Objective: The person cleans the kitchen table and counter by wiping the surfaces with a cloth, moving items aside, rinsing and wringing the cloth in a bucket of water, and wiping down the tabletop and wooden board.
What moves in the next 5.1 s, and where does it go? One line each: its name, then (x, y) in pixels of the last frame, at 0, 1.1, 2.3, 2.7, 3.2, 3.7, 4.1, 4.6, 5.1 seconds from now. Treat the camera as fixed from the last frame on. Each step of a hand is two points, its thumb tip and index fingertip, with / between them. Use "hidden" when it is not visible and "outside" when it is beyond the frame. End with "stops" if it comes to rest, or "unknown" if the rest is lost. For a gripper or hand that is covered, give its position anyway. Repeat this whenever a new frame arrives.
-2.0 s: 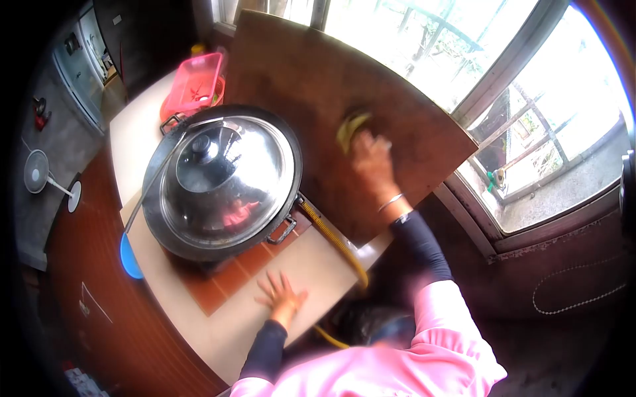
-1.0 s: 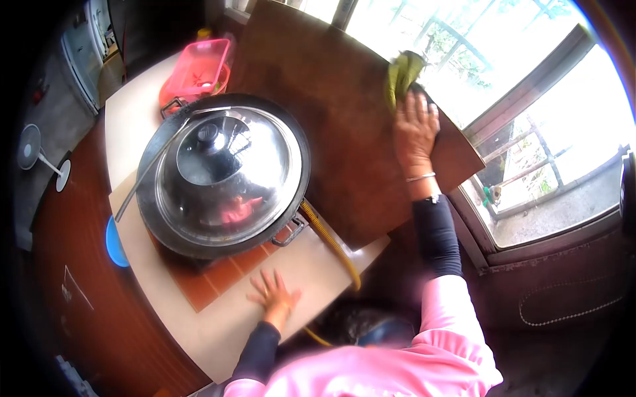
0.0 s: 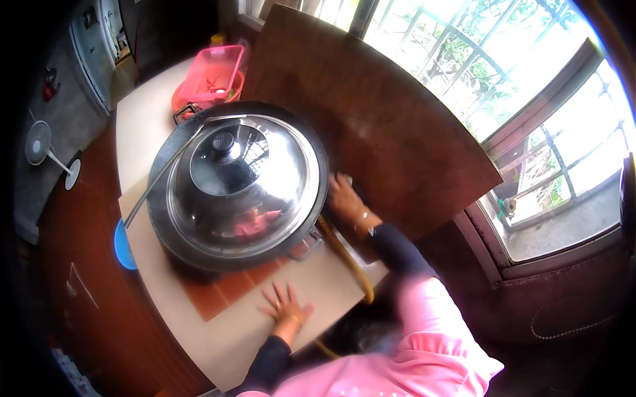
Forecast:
yellow-green and navy cloth: (347, 186) (460, 174) (368, 254) (396, 125) (362, 121) (322, 100) (354, 224) (355, 167) (360, 258)
right hand: (333, 201)/(332, 191) (454, 192)/(453, 185) (372, 273)/(368, 265) (397, 137)/(395, 121) (363, 131)/(363, 116) (320, 113)/(321, 106) (353, 240)/(351, 235) (353, 189)/(353, 182) (360, 267)/(358, 256)

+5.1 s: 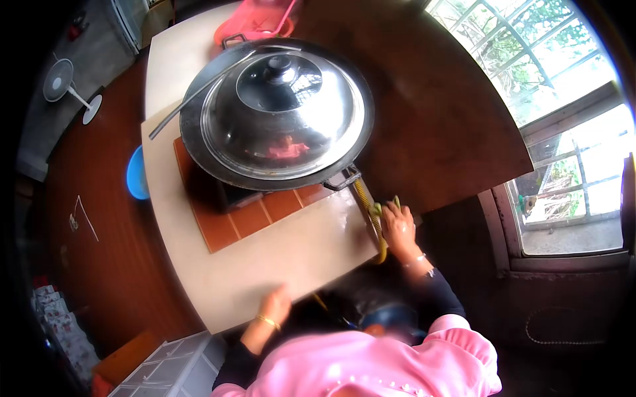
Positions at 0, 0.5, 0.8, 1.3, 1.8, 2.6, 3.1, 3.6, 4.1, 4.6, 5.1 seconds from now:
yellow-green and navy cloth: (386, 209) (274, 257) (326, 222) (340, 205) (317, 235) (215, 256) (242, 307) (201, 268) (219, 249) (317, 191) (230, 272)
left hand: (290, 298)/(288, 285) (288, 294)/(287, 284) (276, 294)/(275, 284) (260, 301)/(258, 290) (307, 248)/(308, 227) (208, 258)/(201, 245) (232, 316)/(221, 300) (177, 261)/(165, 247) (182, 317)/(170, 306) (188, 349)/(177, 339) (187, 345)/(182, 338)
right hand: (383, 219)/(384, 208) (276, 263)/(270, 250) (320, 232)/(321, 221) (315, 195)/(324, 185) (301, 250)/(294, 232) (213, 279)/(207, 268) (240, 329)/(230, 321) (190, 277)/(184, 270) (222, 268)/(217, 258) (299, 190)/(316, 176) (218, 288)/(213, 281)

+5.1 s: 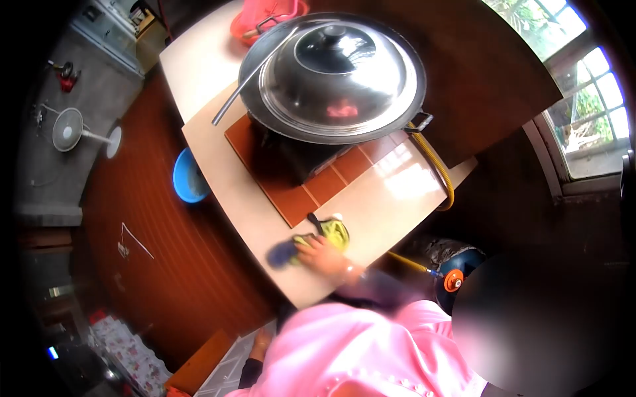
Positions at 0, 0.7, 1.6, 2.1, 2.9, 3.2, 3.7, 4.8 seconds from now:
yellow-green and navy cloth: (316, 240) (352, 230) (255, 244) (257, 229) (230, 131) (254, 94) (318, 61) (309, 56)
left hand: (271, 331)/(264, 326) (261, 333)/(262, 333) (232, 303)/(232, 298) (211, 288)/(213, 291) (178, 243)/(180, 243) (175, 151)/(174, 140) (209, 119)/(211, 104) (208, 117)/(210, 103)
right hand: (306, 260)/(299, 253) (342, 247)/(338, 235) (247, 259)/(241, 253) (249, 238)/(244, 229) (225, 133)/(228, 125) (249, 87)/(256, 84) (314, 57)/(323, 56) (306, 54)/(317, 50)

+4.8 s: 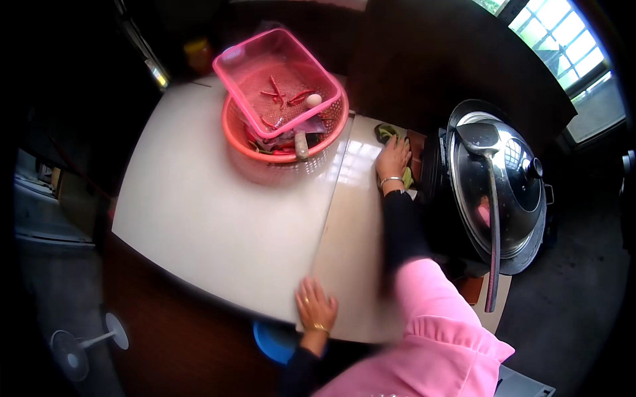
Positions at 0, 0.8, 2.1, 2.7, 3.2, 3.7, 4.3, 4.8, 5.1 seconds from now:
yellow-green and navy cloth: (394, 149) (378, 144) (418, 241) (426, 276) (459, 279) (424, 298) (346, 242) (298, 318) (274, 276)
left hand: (330, 296)/(314, 279) (331, 297)/(314, 279) (326, 313)/(313, 298) (384, 312)/(380, 293) (339, 341)/(328, 325) (319, 354)/(306, 341) unknown
right hand: (390, 148)/(396, 136) (371, 144)/(369, 142) (434, 250)/(434, 250) (437, 247)/(440, 237) (491, 265)/(499, 261) (436, 287)/(445, 273) (347, 248)/(345, 235) (270, 342)/(261, 337) (253, 251)/(247, 240)

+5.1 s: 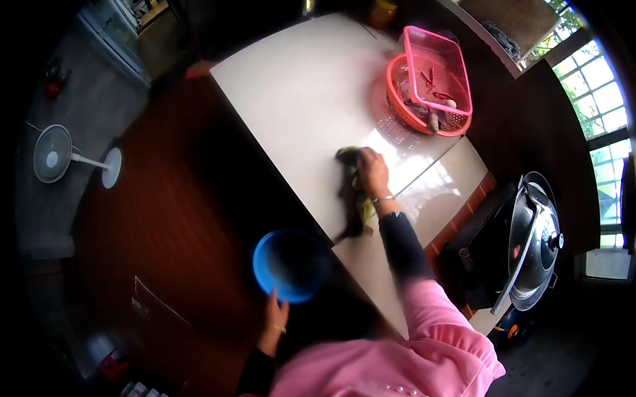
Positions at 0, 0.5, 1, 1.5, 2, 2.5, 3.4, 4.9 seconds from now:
yellow-green and navy cloth: (358, 191) (285, 259) (392, 163) (363, 132) (285, 68) (312, 112) (387, 250) (296, 255)
left hand: (286, 300)/(275, 287) (290, 298)/(279, 284) (302, 277)/(291, 264) (293, 166)/(269, 161) (294, 166)/(270, 161) (292, 164)/(270, 159) (281, 270)/(286, 270) (285, 263)/(278, 261)
right hand: (359, 161)/(360, 150) (280, 256)/(276, 246) (367, 176)/(392, 157) (363, 145)/(373, 128) (280, 80)/(289, 64) (321, 125)/(317, 109) (375, 266)/(384, 250) (296, 266)/(305, 254)

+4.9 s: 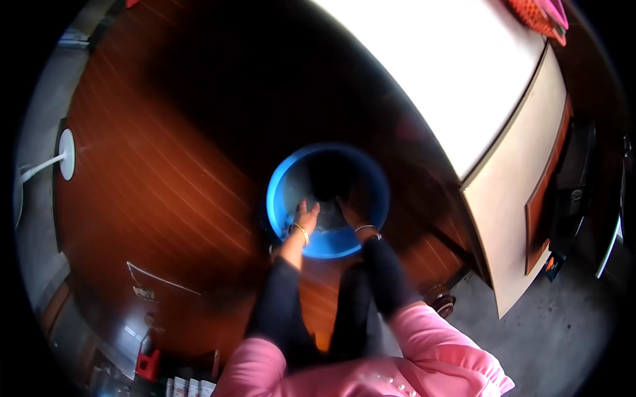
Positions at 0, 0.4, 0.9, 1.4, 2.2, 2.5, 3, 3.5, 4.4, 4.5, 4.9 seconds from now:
yellow-green and navy cloth: (331, 185) (323, 197) (327, 190) (310, 196) (324, 205) (316, 197) (320, 204) (322, 195) (327, 237) stops
left hand: (319, 202)/(303, 198) (315, 194)/(306, 194) (317, 203)/(325, 205) (298, 195)/(314, 195) (310, 202)/(303, 197) (313, 200)/(306, 200) (310, 212)/(324, 208) (310, 208)/(299, 202) (316, 233)/(328, 229) (316, 235)/(336, 232) (338, 245)/(348, 238)
right hand: (334, 200)/(345, 181) (321, 212)/(329, 192) (322, 200)/(322, 196) (308, 213)/(316, 194) (328, 181)/(332, 175) (321, 197)/(332, 180) (312, 223)/(311, 218) (343, 190)/(350, 180) (345, 235)/(347, 225) (340, 223)/(343, 208) (325, 229)/(322, 199)

